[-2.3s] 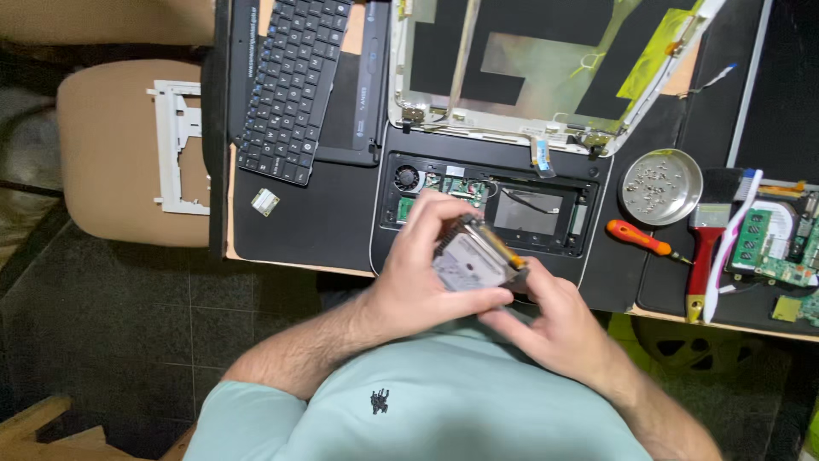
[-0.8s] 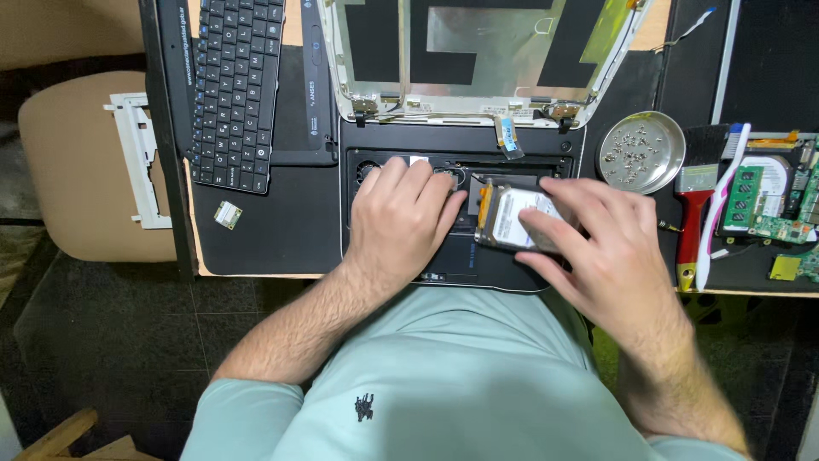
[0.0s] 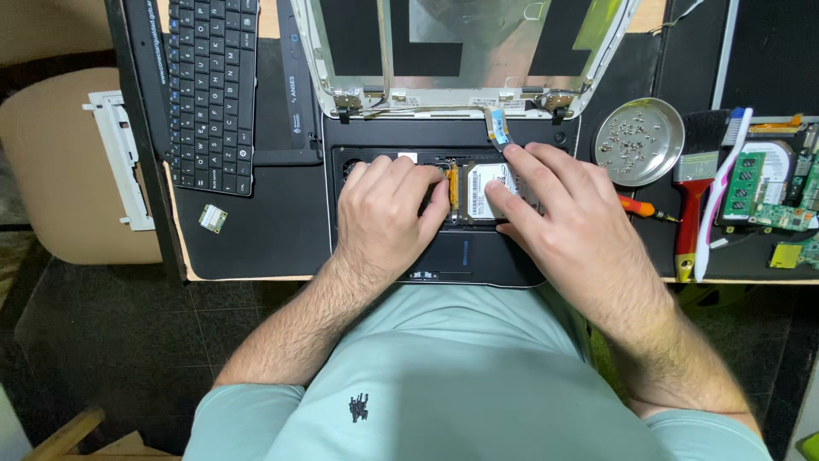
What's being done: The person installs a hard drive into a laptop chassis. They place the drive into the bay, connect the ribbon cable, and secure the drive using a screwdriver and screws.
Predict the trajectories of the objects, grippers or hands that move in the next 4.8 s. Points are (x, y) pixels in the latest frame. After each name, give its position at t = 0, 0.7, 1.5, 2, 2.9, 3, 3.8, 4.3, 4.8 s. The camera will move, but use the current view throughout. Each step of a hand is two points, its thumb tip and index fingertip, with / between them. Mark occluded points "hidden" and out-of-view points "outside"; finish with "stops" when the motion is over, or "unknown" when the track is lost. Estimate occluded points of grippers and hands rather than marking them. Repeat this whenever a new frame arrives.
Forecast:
left hand: (437, 175)/(432, 185) (433, 179)/(432, 177) (430, 179)/(430, 180) (427, 178)/(428, 179) (425, 177)/(426, 180) (426, 178)/(425, 180) (427, 177)/(426, 179) (428, 176)/(427, 180) (460, 187)/(451, 188)
right hand: (506, 220)/(498, 187) (520, 211)/(497, 186) (515, 200)/(494, 182) (536, 205)/(501, 181) (522, 206)/(505, 181) (527, 201)/(506, 174) (523, 205)/(495, 183) (522, 214)/(490, 184) (487, 256)/(492, 207)

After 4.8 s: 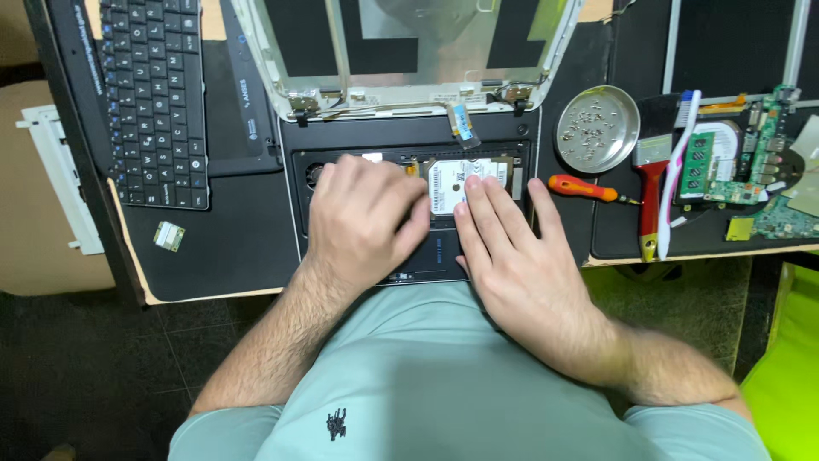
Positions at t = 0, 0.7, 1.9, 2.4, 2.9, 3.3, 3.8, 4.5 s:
orange-handled screwdriver: (589, 190) (589, 190) (589, 190) (589, 190) (589, 190) (576, 187) (612, 198) (672, 146)
left hand: (426, 188)/(417, 189) (449, 217)/(447, 206) (449, 220)/(445, 194) (454, 230)/(449, 199) (448, 226)/(438, 207) (452, 228)/(443, 213) (450, 227)/(447, 212) (457, 242)/(453, 198)
right hand: (460, 254)/(461, 205) (451, 266)/(461, 202) (515, 185)/(538, 188) (491, 197)/(495, 185) (469, 208)/(468, 174) (563, 211)/(579, 179) (590, 204)/(599, 178) (644, 136)/(685, 129)

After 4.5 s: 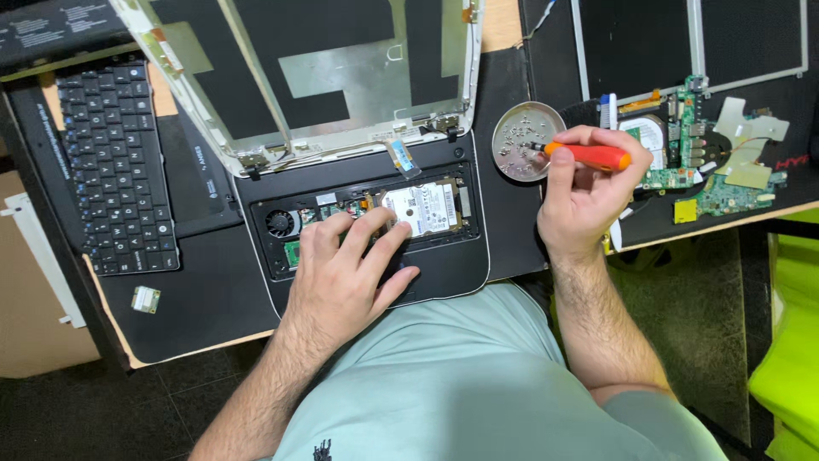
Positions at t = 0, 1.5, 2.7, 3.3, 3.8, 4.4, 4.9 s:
orange-handled screwdriver: (582, 154) (569, 148) (469, 180) (441, 198) (432, 206) (426, 215) (420, 217)
left hand: (414, 266)/(406, 225) (413, 260)/(402, 231) (382, 221)/(371, 212) (372, 223)/(371, 212) (374, 223)/(373, 217) stops
right hand: (565, 146)/(600, 134) (546, 139)/(578, 133) (464, 176)/(488, 153) (431, 196)/(457, 167) (421, 204)/(446, 178) (414, 214)/(438, 188) (410, 215)/(430, 173)

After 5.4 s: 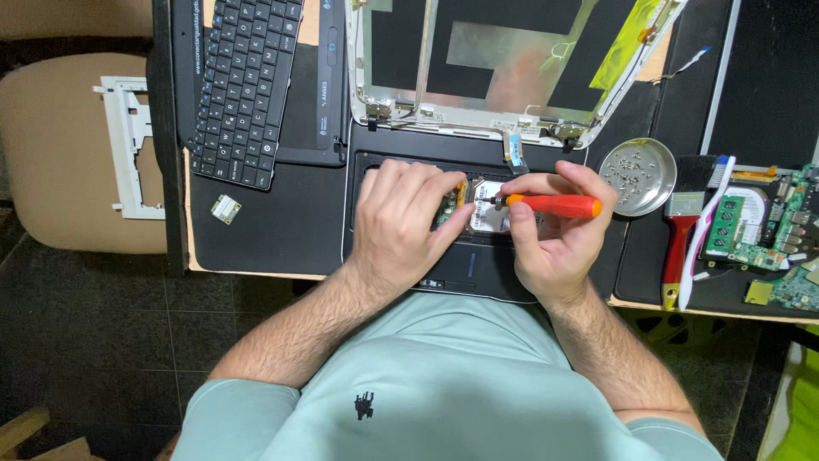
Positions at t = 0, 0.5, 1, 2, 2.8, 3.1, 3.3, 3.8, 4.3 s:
orange-handled screwdriver: (545, 204) (530, 171) (514, 170) (485, 174) (477, 172) (479, 169) (483, 174) (483, 173) (496, 174)
left hand: (469, 200)/(462, 175) (463, 201)/(458, 181) (453, 194)/(451, 181) stops
right hand: (517, 202)/(566, 163) (502, 173)/(542, 127) (489, 170)/(524, 131) (482, 176)/(489, 149) (467, 177)/(477, 162) (468, 173)/(487, 160) (470, 174)/(490, 166) (469, 178)/(495, 166) (484, 174)/(512, 163)

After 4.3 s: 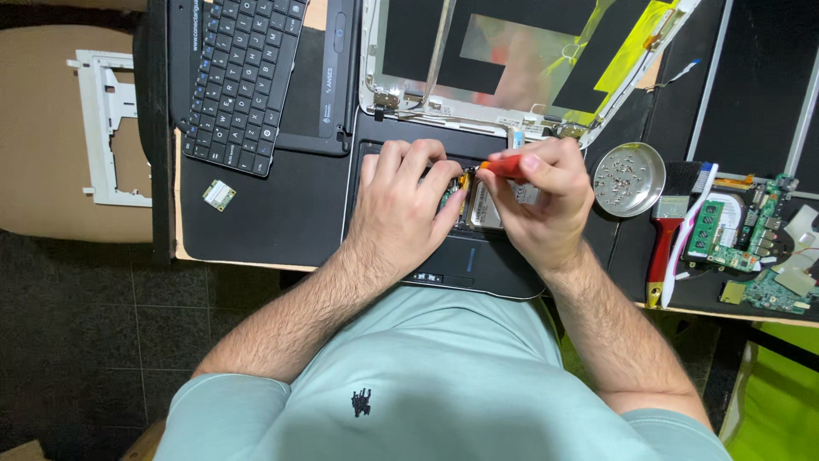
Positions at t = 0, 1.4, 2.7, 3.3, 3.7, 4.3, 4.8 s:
orange-handled screwdriver: (504, 166) (496, 168) (665, 233) (680, 202) (670, 200) stops
left hand: (457, 189)/(453, 175) (457, 195)/(450, 178) (469, 190)/(458, 196) stops
right hand: (490, 168)/(523, 155) (483, 169)/(513, 162) (651, 232)/(723, 221) (658, 195)/(725, 193) (650, 193)/(714, 189) (653, 191)/(718, 187) (650, 189)/(712, 182)

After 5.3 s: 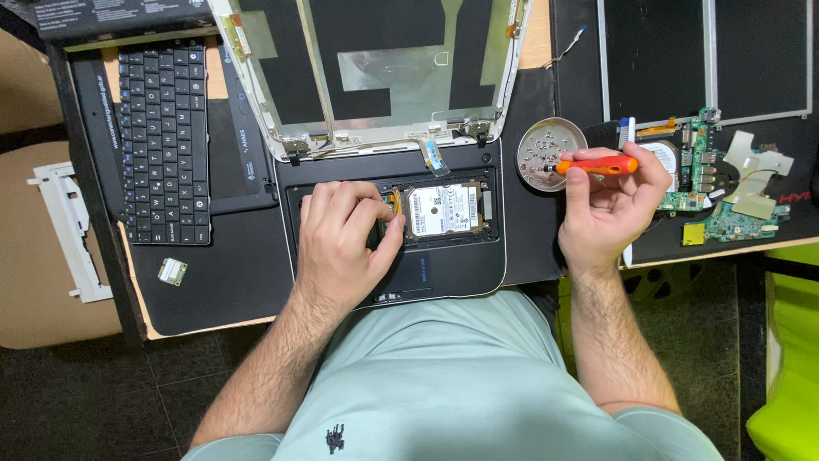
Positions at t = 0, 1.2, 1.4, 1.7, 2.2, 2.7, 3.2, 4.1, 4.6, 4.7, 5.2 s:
orange-handled screwdriver: (590, 166) (614, 165) (627, 171) (626, 175) (633, 177) (632, 174) (632, 177) (497, 189) (489, 195) (486, 198) (478, 216)
left hand: (396, 215)/(387, 223) (396, 213)/(383, 219) (397, 213)/(383, 220) (398, 213)/(384, 219) (527, 140)/(526, 152) (543, 142)/(534, 154) (524, 146)/(523, 161) (419, 219)/(419, 208) (422, 223)/(420, 221) (421, 224)/(419, 221) (417, 220)/(417, 219)
right hand: (575, 165)/(630, 146) (604, 165)/(653, 149) (621, 171)/(670, 152) (621, 176)/(666, 161) (629, 179)/(671, 164) (628, 175)/(669, 160) (627, 179)/(671, 164) (496, 190)/(544, 153) (481, 198)/(534, 163) (473, 204)/(534, 167) (464, 223)/(531, 200)

